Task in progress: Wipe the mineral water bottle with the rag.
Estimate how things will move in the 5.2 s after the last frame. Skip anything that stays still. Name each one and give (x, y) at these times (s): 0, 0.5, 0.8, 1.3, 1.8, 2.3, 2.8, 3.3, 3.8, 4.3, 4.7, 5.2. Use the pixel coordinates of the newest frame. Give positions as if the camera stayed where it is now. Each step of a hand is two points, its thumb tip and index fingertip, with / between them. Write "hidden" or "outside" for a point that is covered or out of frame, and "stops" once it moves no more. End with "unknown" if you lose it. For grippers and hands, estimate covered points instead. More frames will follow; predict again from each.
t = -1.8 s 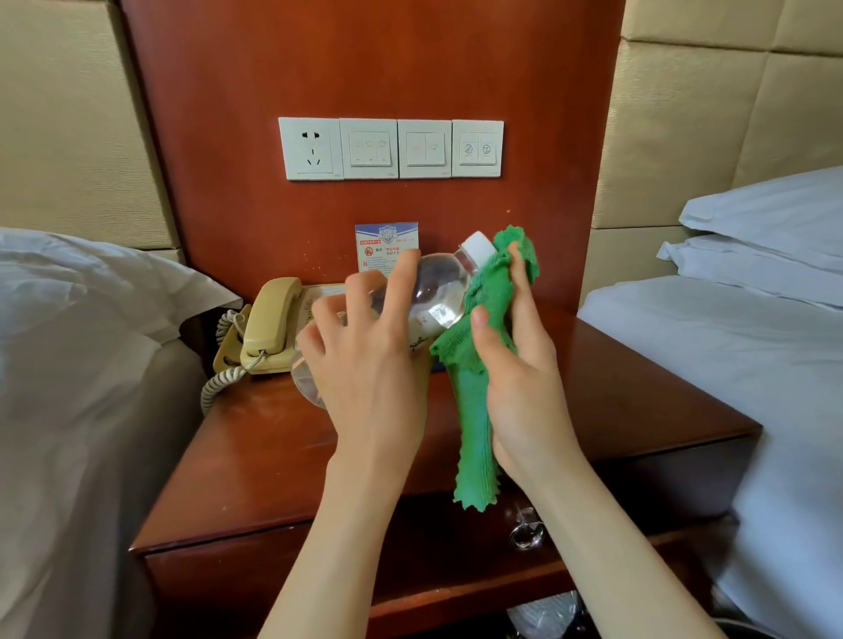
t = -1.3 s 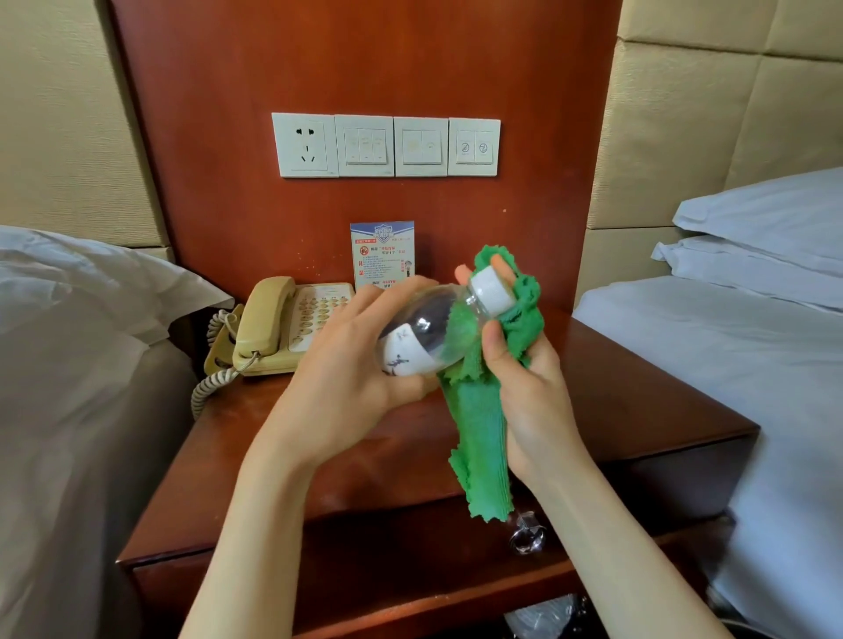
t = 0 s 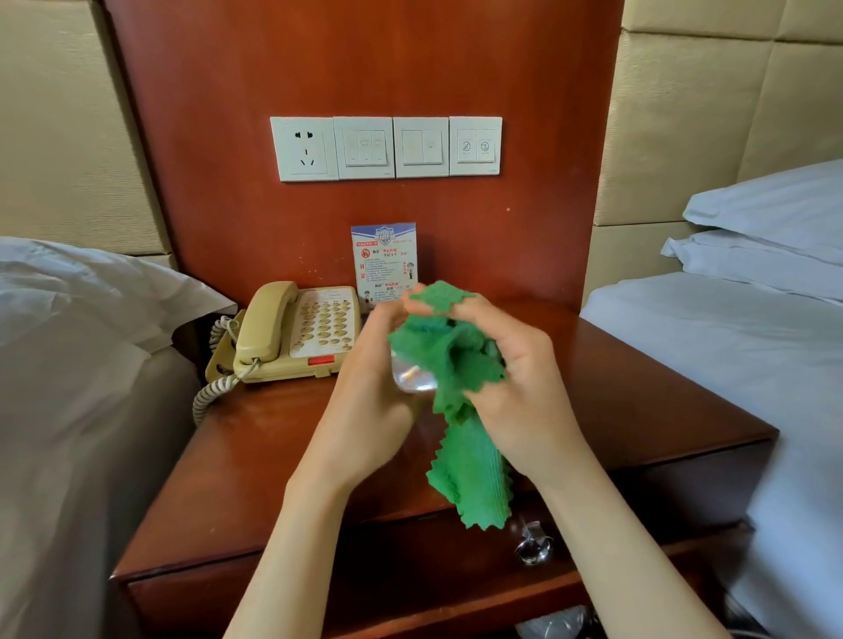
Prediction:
clear plastic water bottle: (411, 374) (400, 379) (397, 383) (410, 366) (415, 364) (402, 362) (416, 356) (443, 365) (443, 357) (429, 344) (436, 347) (445, 359)
green rag: (457, 382) (433, 365) (457, 393) (477, 395) (463, 394) (441, 400) (496, 413) (561, 402) (519, 345) (500, 370) (557, 298) (509, 316)
left hand: (439, 377)/(437, 317) (422, 374)/(431, 327) (436, 377)/(436, 328) (443, 387)/(424, 335) (460, 367)/(444, 309) (443, 375)/(429, 327) (442, 392)/(418, 323) (469, 393)/(456, 334) (472, 371)/(456, 327) (462, 343)/(431, 304) (456, 385)/(435, 312) (468, 373)/(465, 296)
right hand: (432, 362)/(412, 305) (409, 369)/(389, 301) (428, 391)/(382, 318) (455, 346)/(461, 303) (433, 348)/(419, 308) (420, 357)/(406, 302) (505, 305)/(503, 297) (566, 363)/(544, 321) (506, 331)/(513, 304) (499, 379)/(517, 352) (523, 320)/(537, 254) (467, 341)/(477, 294)

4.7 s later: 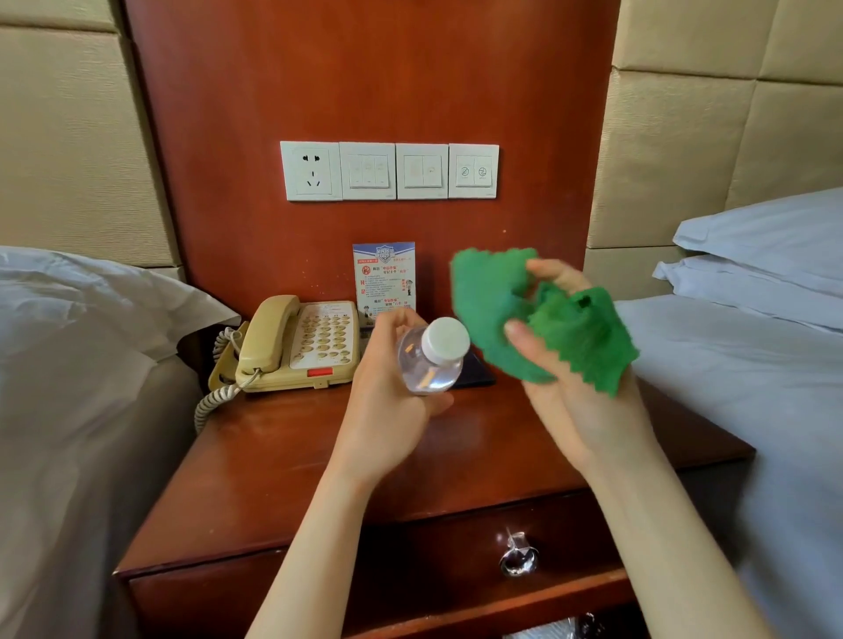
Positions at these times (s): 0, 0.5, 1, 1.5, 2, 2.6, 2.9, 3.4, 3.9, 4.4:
clear plastic water bottle: (428, 361) (436, 373) (450, 404) (429, 387) (427, 388) (420, 369) (425, 373) (438, 370) (435, 371) (461, 364)
green rag: (537, 319) (494, 334) (499, 369) (492, 358) (474, 355) (472, 325) (475, 337) (513, 329) (515, 338) (555, 334)
left hand: (447, 398)/(428, 329) (458, 387)/(456, 314) (458, 394)/(475, 345) (455, 381)/(451, 337) (449, 381)/(461, 365) (434, 380)/(441, 338) (448, 382)/(452, 343) (455, 390)/(453, 342) (446, 399)/(452, 341) (485, 413)/(465, 330)
right hand: (506, 338)/(520, 278) (455, 356)/(465, 313) (477, 360)/(483, 360) (449, 380)/(466, 329) (434, 373)/(459, 333) (436, 341)/(455, 307) (432, 348)/(456, 305) (464, 351)/(486, 307) (468, 349)/(474, 306) (513, 342)/(512, 305)

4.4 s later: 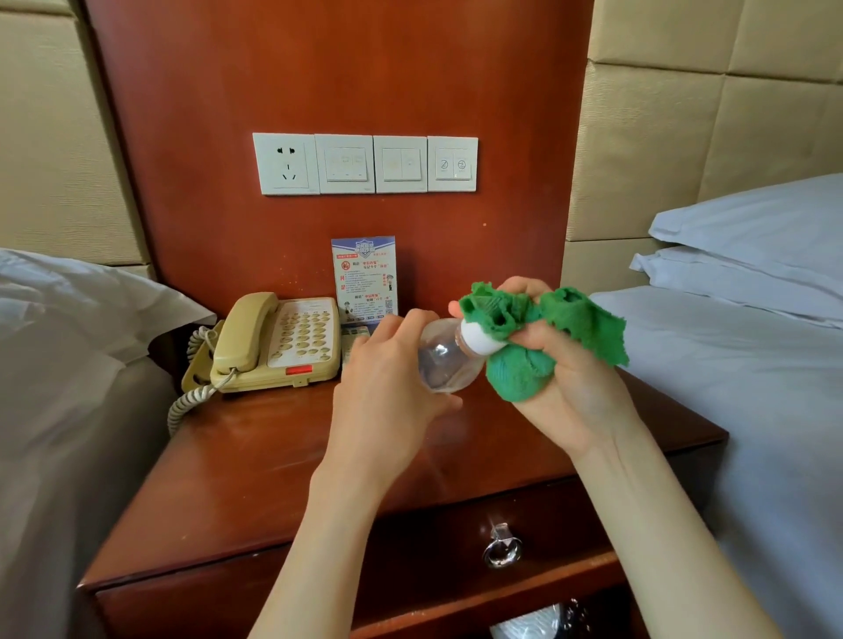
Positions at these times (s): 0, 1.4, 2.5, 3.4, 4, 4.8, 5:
clear plastic water bottle: (441, 357) (446, 358) (366, 356) (400, 359) (470, 382) (397, 374) (441, 394)
green rag: (533, 324) (519, 323) (438, 369) (440, 357) (505, 307) (423, 375) (457, 340)
left hand: (467, 406)/(444, 323) (460, 323)/(444, 300) (316, 301)/(376, 296) (361, 303)/(406, 315) (449, 305)/(483, 325) (370, 310)/(418, 327) (430, 322)/(458, 328)
right hand: (492, 333)/(491, 297) (503, 303)/(490, 289) (423, 388)/(395, 326) (425, 379)/(417, 314) (484, 318)/(510, 258) (428, 418)/(411, 330) (447, 367)/(452, 288)

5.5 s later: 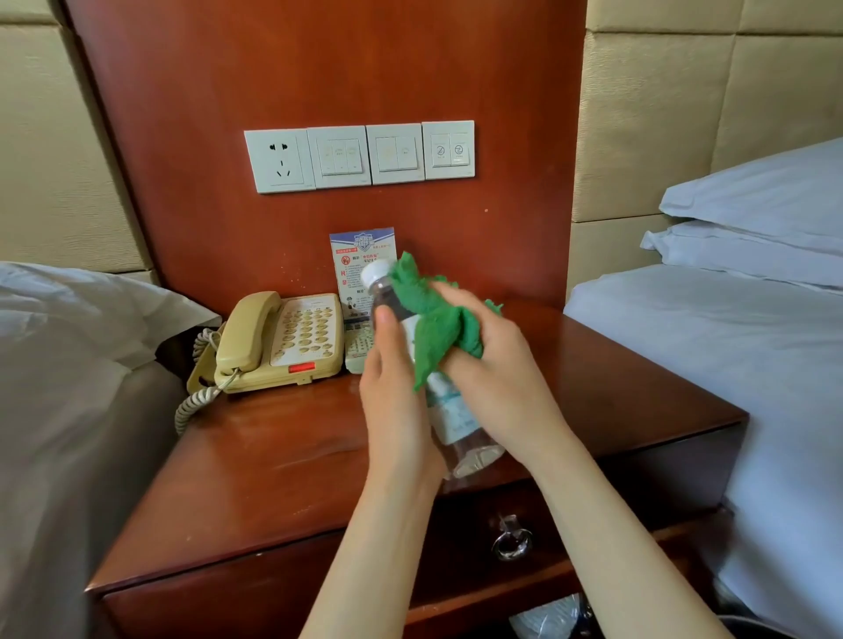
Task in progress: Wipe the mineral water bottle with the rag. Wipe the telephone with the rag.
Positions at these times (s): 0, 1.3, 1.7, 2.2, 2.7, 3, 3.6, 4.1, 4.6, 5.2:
clear plastic water bottle: (433, 377) (453, 364) (442, 297) (456, 246) (453, 261) stops
green rag: (435, 320) (506, 310) (514, 305) (528, 309) (520, 316) (522, 317) (529, 346) (477, 403) (216, 509) (628, 395)
left hand: (391, 306)/(428, 303) (463, 340)/(480, 326) (457, 263)/(450, 261) (473, 226)/(445, 222) (468, 242)/(441, 240) (467, 257)/(441, 248) (402, 294)/(409, 301) (213, 377)/(238, 371) (108, 398)/(137, 390) (333, 370)/(352, 373)
right hand: (425, 344)/(411, 283) (483, 292)/(457, 296) (510, 309)/(498, 280) (527, 317)/(528, 287) (516, 323)/(519, 294) (519, 324)/(521, 297) (528, 351)/(526, 328) (477, 406)/(466, 373) (241, 512)/(185, 488) (645, 404)/(651, 390)

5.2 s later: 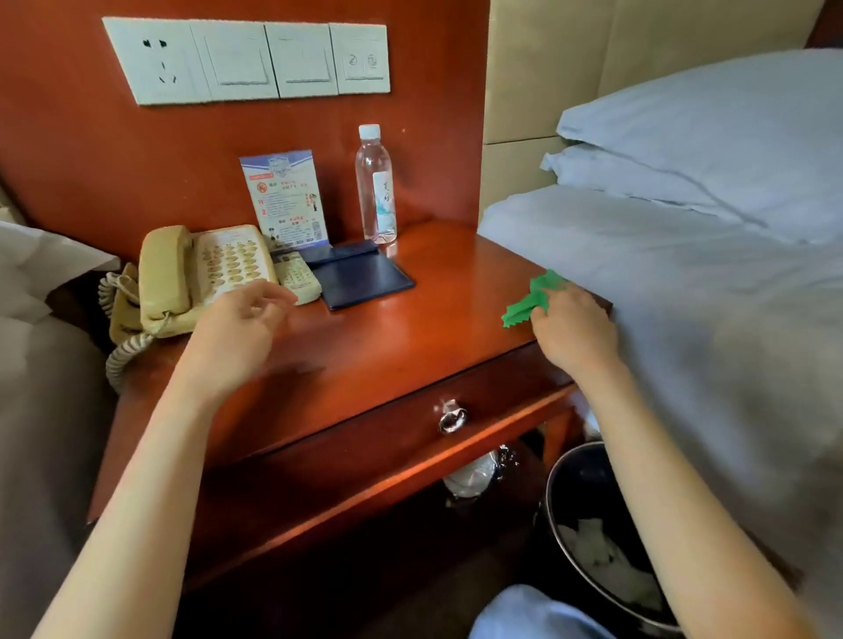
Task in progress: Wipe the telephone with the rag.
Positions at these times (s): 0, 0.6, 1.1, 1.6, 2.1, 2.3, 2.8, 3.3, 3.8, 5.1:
green rag: (532, 299) (257, 252) (245, 265) (241, 269) (219, 244) (229, 262) (240, 287) (218, 260) (180, 233) (184, 293)
left hand: (282, 302)/(300, 303) (172, 293)/(140, 266) (189, 298)/(130, 264) (187, 301)/(143, 258) (185, 302)/(142, 256) (180, 304)/(142, 256) (184, 303)/(143, 259) (181, 297)/(124, 287) (168, 294)/(137, 284) (108, 344)/(121, 314)
right hand: (544, 305)/(548, 294) (274, 258)/(248, 235) (270, 263)/(236, 256) (265, 263)/(227, 263) (239, 238)/(223, 238) (254, 255)/(215, 257) (269, 277)/(218, 278) (250, 249)/(196, 247) (217, 224)/(165, 217) (221, 286)/(149, 266)

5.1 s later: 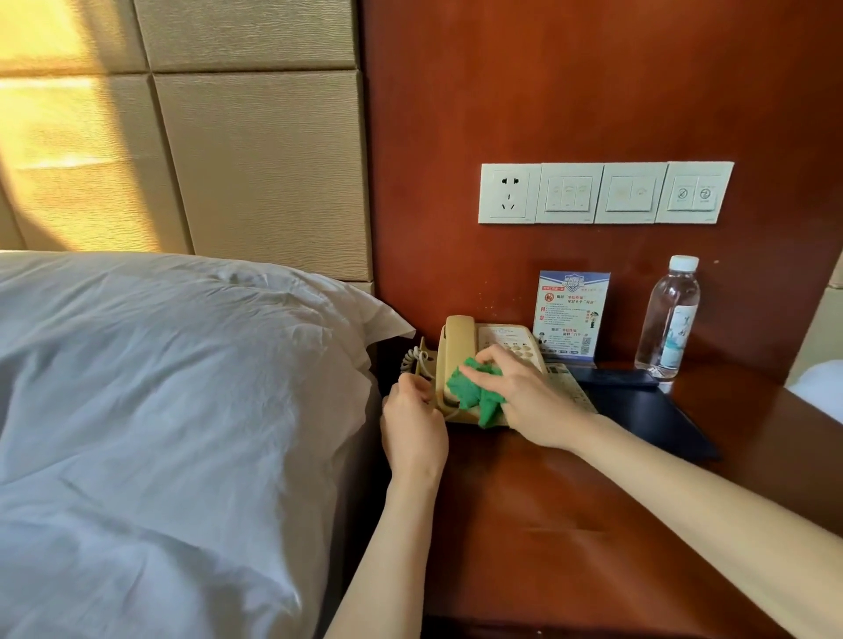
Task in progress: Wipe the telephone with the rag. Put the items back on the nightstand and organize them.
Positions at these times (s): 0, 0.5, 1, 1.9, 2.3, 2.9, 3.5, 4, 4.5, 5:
green rag: (476, 389) (544, 422) (518, 429) (565, 532) (831, 478) outside (826, 467) (755, 532) (749, 549) (766, 515)
left hand: (414, 418)/(429, 394) (447, 383)/(438, 380) (435, 388)/(437, 377) (454, 415)/(474, 415) (607, 455)/(620, 464) (653, 468)/(669, 477) (759, 442)/(737, 445) (609, 488)/(615, 461) (686, 457)/(692, 442) (665, 452)/(659, 441)
right hand: (506, 391)/(459, 358) (566, 423)/(523, 387) (543, 429)/(502, 412) (603, 557)/(543, 515) outside/(828, 461) outside outside outside outside outside

